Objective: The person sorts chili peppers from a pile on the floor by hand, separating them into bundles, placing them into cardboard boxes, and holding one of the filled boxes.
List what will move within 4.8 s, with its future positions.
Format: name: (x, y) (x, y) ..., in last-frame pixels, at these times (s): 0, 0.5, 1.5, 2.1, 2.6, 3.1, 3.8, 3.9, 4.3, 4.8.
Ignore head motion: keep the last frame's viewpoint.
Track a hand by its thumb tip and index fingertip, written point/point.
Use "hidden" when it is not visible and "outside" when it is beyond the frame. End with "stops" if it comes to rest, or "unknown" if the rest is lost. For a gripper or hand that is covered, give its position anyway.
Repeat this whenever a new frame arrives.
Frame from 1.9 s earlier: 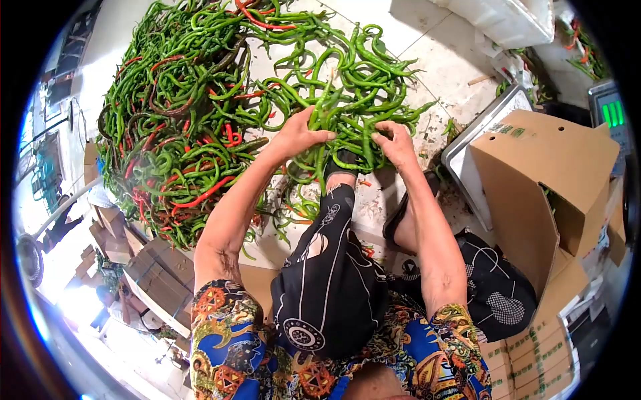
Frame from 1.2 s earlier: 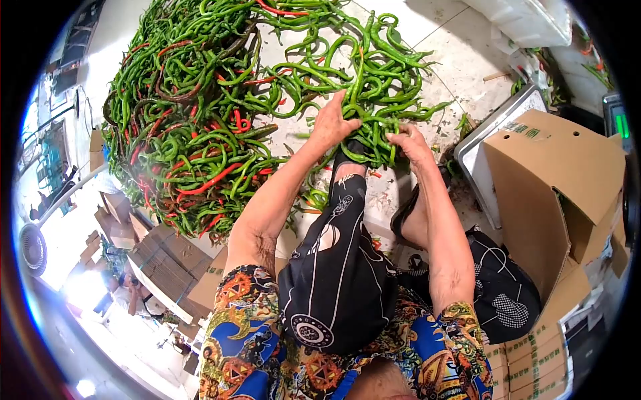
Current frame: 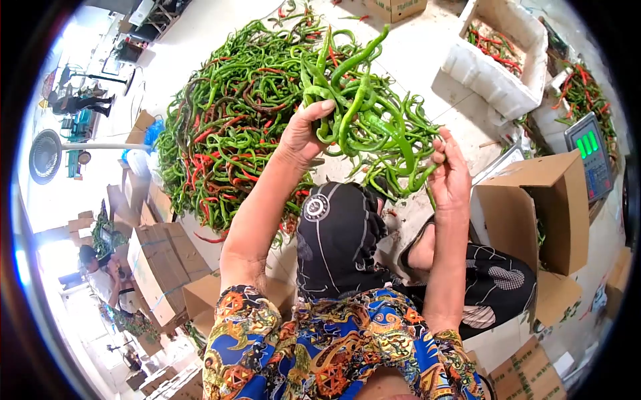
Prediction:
bunch of green chili peppers: (339, 105) (348, 110) (392, 183) (389, 181) (393, 183) (405, 193) (399, 205) (401, 208) (398, 196) (413, 205)
small bunch of curved green chili peppers: (391, 140) (418, 159) (443, 221) (474, 223) (545, 248) (572, 242) hidden hidden hidden hidden
left hand: (329, 102)/(343, 87) (349, 114)/(351, 99) (398, 200)/(414, 165) (395, 196)/(408, 157) (398, 187)/(407, 153) (399, 192)/(414, 162) (382, 200)/(424, 174) (384, 202)/(427, 177) (387, 184)/(418, 165) (420, 219)/(429, 176)
right hand: (450, 143)/(444, 130) (482, 163)/(469, 144) (461, 207)/(456, 190) (503, 212)/(491, 198) (565, 251)/(554, 238) (590, 251)/(589, 235) (483, 241)/(486, 222) (450, 233)/(451, 211) (446, 216)/(437, 193) (439, 228)/(443, 204)

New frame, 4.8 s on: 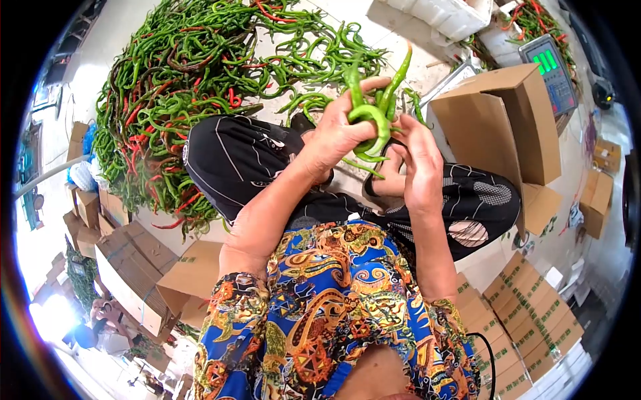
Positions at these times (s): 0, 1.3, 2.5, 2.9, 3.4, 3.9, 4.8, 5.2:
bunch of green chili peppers: (373, 115) (422, 133) (561, 164) hidden hidden hidden hidden hidden
bunch of long green chili peppers: hidden hidden (350, 61) (350, 61) (350, 61) (355, 71) (359, 86) (352, 77)
left hand: (385, 126)/(384, 82) (396, 157)/(399, 146) (357, 99)/(359, 93) (356, 84)/(357, 78) (339, 41)/(327, 38) (342, 51)/(356, 40) (345, 74)/(344, 61) (342, 53)/(337, 48)
right hand: (408, 134)/(405, 112) (442, 123)/(417, 104) (557, 158)/(571, 155) (431, 143)/(437, 128) (411, 113)/(421, 109) (388, 106)/(389, 108) (389, 99)/(382, 98) (390, 96)/(388, 94)

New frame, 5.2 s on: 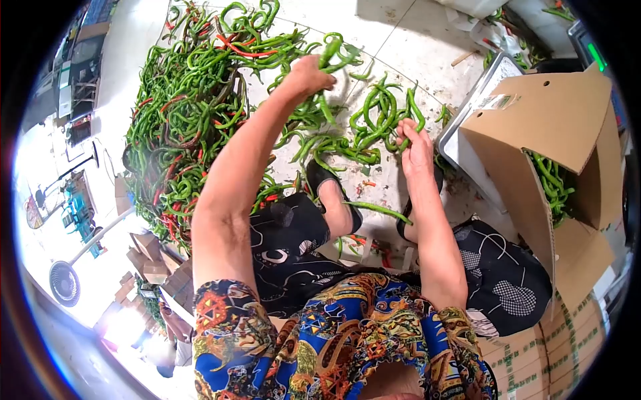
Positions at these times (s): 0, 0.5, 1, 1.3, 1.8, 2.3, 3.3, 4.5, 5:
bunch of long green chili peppers: (361, 100) (378, 105) (349, 97) (326, 124) (322, 232) (345, 206) (372, 255) (385, 229) (441, 263)
left hand: (333, 83)/(328, 76) (371, 108)/(364, 96) (354, 108)/(360, 94) (321, 168)/(328, 132) (250, 252)/(251, 208) (307, 226)/(306, 194) (274, 256)/(311, 207) (336, 248)/(387, 221) (193, 262)/(240, 223)
right hand: (405, 125)/(404, 120) (380, 114)/(380, 112) (363, 109)/(359, 100) (335, 155)/(324, 129) (448, 267)/(414, 264) (365, 258)/(362, 229) (463, 302)/(459, 277) (351, 256)/(364, 215) (446, 283)/(440, 233)

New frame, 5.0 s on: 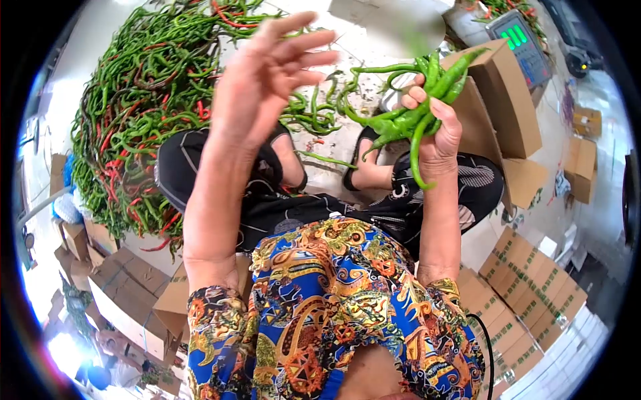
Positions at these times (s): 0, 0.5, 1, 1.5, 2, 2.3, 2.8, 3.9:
bunch of long green chili peppers: (423, 105) (499, 121) (576, 136) (492, 128) hidden hidden hidden hidden
left hand: (273, 25)/(315, 22) (317, 52)/(333, 47) (338, 78)/(344, 69) (350, 106)/(351, 103) (306, 108)/(305, 105) (334, 103)/(328, 98) (334, 76)/(332, 75) (275, 80)/(277, 77)
right hand: (434, 103)/(418, 78) (519, 144)/(504, 102) (560, 143)/(559, 124) (526, 151)/(524, 144) (314, 163)/(316, 152) (323, 166)/(321, 165) (319, 164)/(316, 158) (338, 96)/(341, 101)

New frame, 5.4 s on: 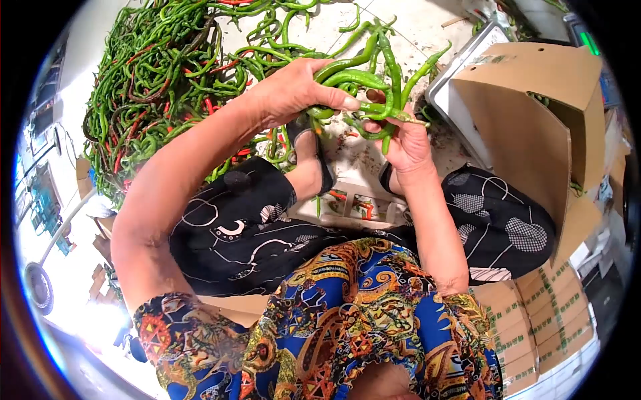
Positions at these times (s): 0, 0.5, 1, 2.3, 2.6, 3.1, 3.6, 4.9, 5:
bunch of green chili peppers: (371, 88) (380, 109) (391, 107) (401, 107) (413, 118) (395, 131) (384, 137) (452, 208) (453, 214)
left hand: (357, 106)/(362, 83) (373, 128)/(378, 105) (361, 86)/(362, 80) (385, 101)/(387, 90) (386, 158)/(404, 127) (340, 43)/(337, 37) (314, 97)/(306, 92) (462, 208)/(461, 202) (468, 212)/(470, 208)
right hand: (389, 109)/(385, 89) (404, 124)/(391, 106) (420, 124)/(402, 106) (420, 113)/(407, 105) (402, 118)/(400, 108) (393, 122)/(395, 120) (379, 124)/(381, 123) (453, 257)/(445, 190) (467, 259)/(451, 189)

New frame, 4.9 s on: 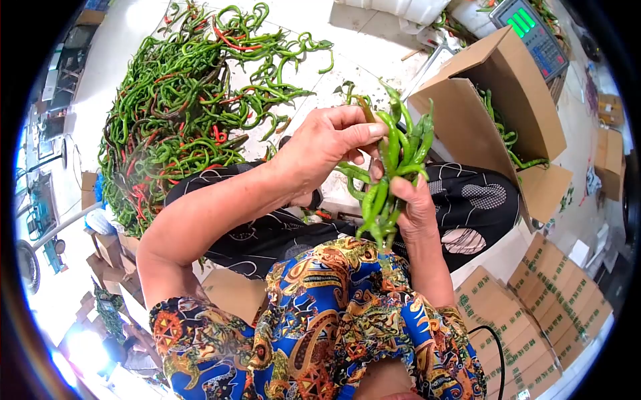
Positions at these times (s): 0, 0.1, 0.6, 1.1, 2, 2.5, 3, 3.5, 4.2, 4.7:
open cardboard box: (493, 112) (493, 112) (493, 112) (493, 112) (493, 112) (493, 112) (493, 112) (483, 133) (470, 147) (469, 150)
bunch of green chili peppers: (396, 165) (398, 169) (401, 175) (398, 179) (474, 163) (567, 197) (512, 137) hidden hidden hidden
left hand: (379, 131)/(385, 136) (382, 131)/(391, 138) (372, 122)/(377, 121) (380, 117)/(385, 117) (361, 85)/(366, 89) (385, 99)/(387, 102) (415, 87)/(404, 86) (461, 65)/(454, 56) (400, 35)/(402, 41) (398, 36)/(405, 44)
right hand: (393, 183)/(382, 145) (405, 182)/(386, 143) (409, 207)/(385, 170) (406, 205)/(388, 168) (489, 183)/(470, 139) (576, 231)/(571, 172) (538, 131)/(554, 120) (545, 210)/(543, 202) (570, 211)/(580, 190) (570, 212)/(583, 190)

